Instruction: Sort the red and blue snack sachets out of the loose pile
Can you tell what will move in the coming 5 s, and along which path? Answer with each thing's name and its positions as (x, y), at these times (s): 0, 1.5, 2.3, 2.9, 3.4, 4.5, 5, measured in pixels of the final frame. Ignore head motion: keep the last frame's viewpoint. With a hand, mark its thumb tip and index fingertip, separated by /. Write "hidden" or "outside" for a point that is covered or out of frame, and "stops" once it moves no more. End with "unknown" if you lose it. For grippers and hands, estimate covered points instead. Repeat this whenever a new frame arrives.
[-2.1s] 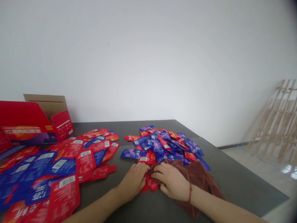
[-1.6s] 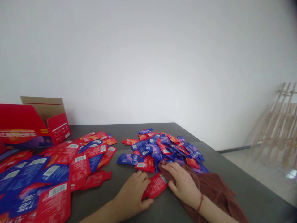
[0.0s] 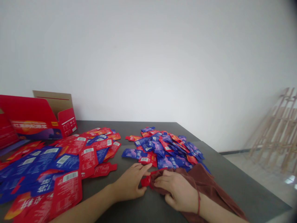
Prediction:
red snack sachet: (151, 180) (150, 181) (156, 189) (155, 189) (158, 189) stops
brown cloth: (203, 184) (202, 186) (203, 186) (201, 184) (204, 183) (208, 185) (209, 185)
left hand: (143, 190)/(153, 167) (144, 179)/(152, 173) (148, 188)/(153, 172) (148, 188)/(153, 173) (149, 189)/(153, 173) (146, 188)/(155, 183) (146, 189)/(155, 184)
right hand: (165, 198)/(152, 192) (161, 195)/(149, 183) (162, 189)/(153, 182) (160, 191)/(153, 186) (167, 190)/(157, 185) (168, 193)/(158, 188) (168, 194)/(158, 188)

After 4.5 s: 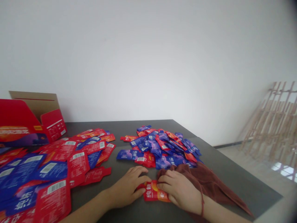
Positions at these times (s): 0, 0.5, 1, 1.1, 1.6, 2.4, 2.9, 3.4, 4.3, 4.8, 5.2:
red snack sachet: (155, 191) (155, 191) (155, 191) (155, 191) (155, 192) (148, 187) (146, 187) (146, 186) (143, 188) (148, 179) (153, 186)
brown cloth: (206, 183) (207, 182) (206, 183) (207, 183) (206, 182) (204, 188) (201, 190) (196, 188) (194, 188) (192, 191) (206, 188)
left hand: (143, 191)/(152, 185) (143, 192)/(152, 186) (144, 192)/(150, 186) (143, 192)/(150, 186) (144, 193)/(150, 186) (140, 189)/(142, 190) (138, 189)/(149, 180) (135, 189)/(148, 168) (137, 189)/(149, 169) (134, 191)/(150, 176) (133, 190)/(151, 178)
right hand: (165, 194)/(155, 189) (165, 195)/(156, 190) (166, 195)/(156, 189) (165, 195)/(155, 189) (165, 195)/(155, 190) (168, 206)/(153, 191) (159, 200)/(147, 189) (151, 190)/(148, 185) (151, 199)/(144, 192) (148, 213)/(139, 204) (169, 194)/(155, 184)

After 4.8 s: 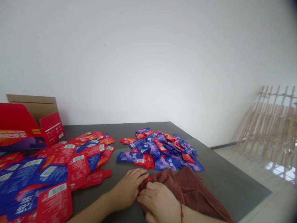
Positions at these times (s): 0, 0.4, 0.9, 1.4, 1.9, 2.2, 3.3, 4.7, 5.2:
red snack sachet: (148, 180) (152, 187) (150, 185) (152, 183) (153, 184) (149, 187) (154, 183) (150, 183) (154, 184)
brown cloth: (190, 190) (203, 186) (198, 184) (205, 185) (204, 184) (197, 185) (214, 187) (196, 186) (209, 188)
left hand: (134, 192)/(150, 177) (133, 191)/(151, 179) (148, 201)/(153, 173) (146, 199)/(151, 172) (147, 196)/(152, 177) (147, 195)/(153, 176) (144, 191)/(152, 176) stops
right hand: (149, 213)/(139, 205) (168, 194)/(154, 184) (162, 183)/(154, 175) (168, 183)/(160, 173) (167, 185)/(158, 179) (157, 193)/(149, 186) (176, 190)/(165, 183) (159, 203)/(151, 200) (169, 184)/(161, 181)

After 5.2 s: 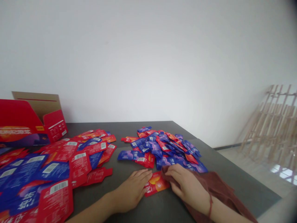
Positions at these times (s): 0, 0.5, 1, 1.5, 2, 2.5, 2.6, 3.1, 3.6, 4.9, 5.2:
red snack sachet: (156, 184) (156, 182) (156, 182) (153, 181) (70, 151) (63, 162) stops
brown cloth: (213, 191) (218, 191) (208, 186) (207, 184) (208, 186) (209, 185) (209, 187) (214, 191) (213, 190) (211, 190) (210, 189)
blue snack sachet: (130, 155) (130, 155) (130, 155) (130, 155) (130, 155) (132, 153) (132, 159) (169, 190) (167, 184) (161, 187) (159, 183)
left hand: (145, 190)/(155, 176) (146, 190)/(154, 176) (149, 193)/(154, 177) (141, 191)/(150, 167) (79, 150)/(82, 144) (127, 156)/(133, 154) (127, 159)/(134, 158) (152, 177)/(161, 179) (189, 220)/(186, 214) (149, 187)/(151, 185) (155, 193)/(158, 181)
right hand: (171, 184)/(163, 181) (175, 178)/(168, 175) (168, 175)/(161, 170) (168, 174)/(161, 169) (167, 176)/(160, 172) (168, 178)/(160, 171) (168, 176)/(160, 170) (169, 175)/(161, 169) (168, 171)/(162, 167) (168, 178)/(161, 171) (167, 176)/(163, 173)

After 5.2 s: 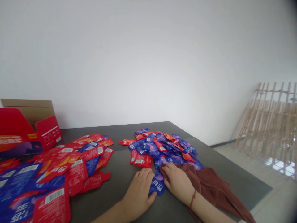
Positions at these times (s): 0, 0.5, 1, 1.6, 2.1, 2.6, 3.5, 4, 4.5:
brown cloth: (207, 186) (207, 184) (205, 181) (206, 181) (209, 184) (216, 183) (217, 182) (208, 182) (209, 183)
blue snack sachet: (158, 184) (156, 179) (160, 179) (162, 177) (161, 179) (164, 178) (166, 177) (162, 179) (161, 178)
left hand: (153, 195)/(156, 183) (146, 183)/(152, 176) (146, 188)/(152, 176) (146, 191)/(158, 181) (150, 197)/(163, 191) stops
right hand: (165, 176)/(161, 173) (165, 177)/(161, 176) (165, 182)/(158, 181) (172, 191)/(161, 191) (167, 189)/(159, 183) (175, 192)/(166, 184) (174, 174)/(168, 170) (167, 181)/(161, 178) (173, 195)/(163, 189)

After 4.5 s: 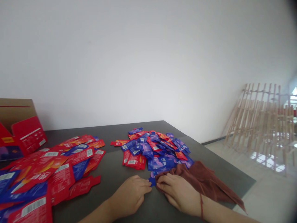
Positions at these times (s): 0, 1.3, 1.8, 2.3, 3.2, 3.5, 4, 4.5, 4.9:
brown cloth: (201, 181) (200, 182) (201, 181) (200, 183) (204, 178) (197, 180) (199, 179) (211, 180) (216, 181)
blue snack sachet: (155, 178) (154, 178) (154, 178) (154, 177) (158, 178) (151, 180) (152, 177) (159, 171) (165, 163)
left hand: (142, 198)/(155, 193) (142, 197)/(155, 194) (142, 197)/(155, 193) (142, 197)/(155, 193) (143, 197)/(155, 195) (142, 187)/(152, 174) (141, 191)/(153, 170) (152, 178)/(154, 167) (155, 170)/(158, 168)
right hand: (166, 195)/(156, 189) (164, 183)/(159, 184) (165, 192)/(160, 193) (165, 191)/(160, 191) (169, 176)/(163, 174) (156, 181)/(153, 181) (161, 185)/(156, 186) (173, 173)/(168, 173) (180, 164)/(176, 161)

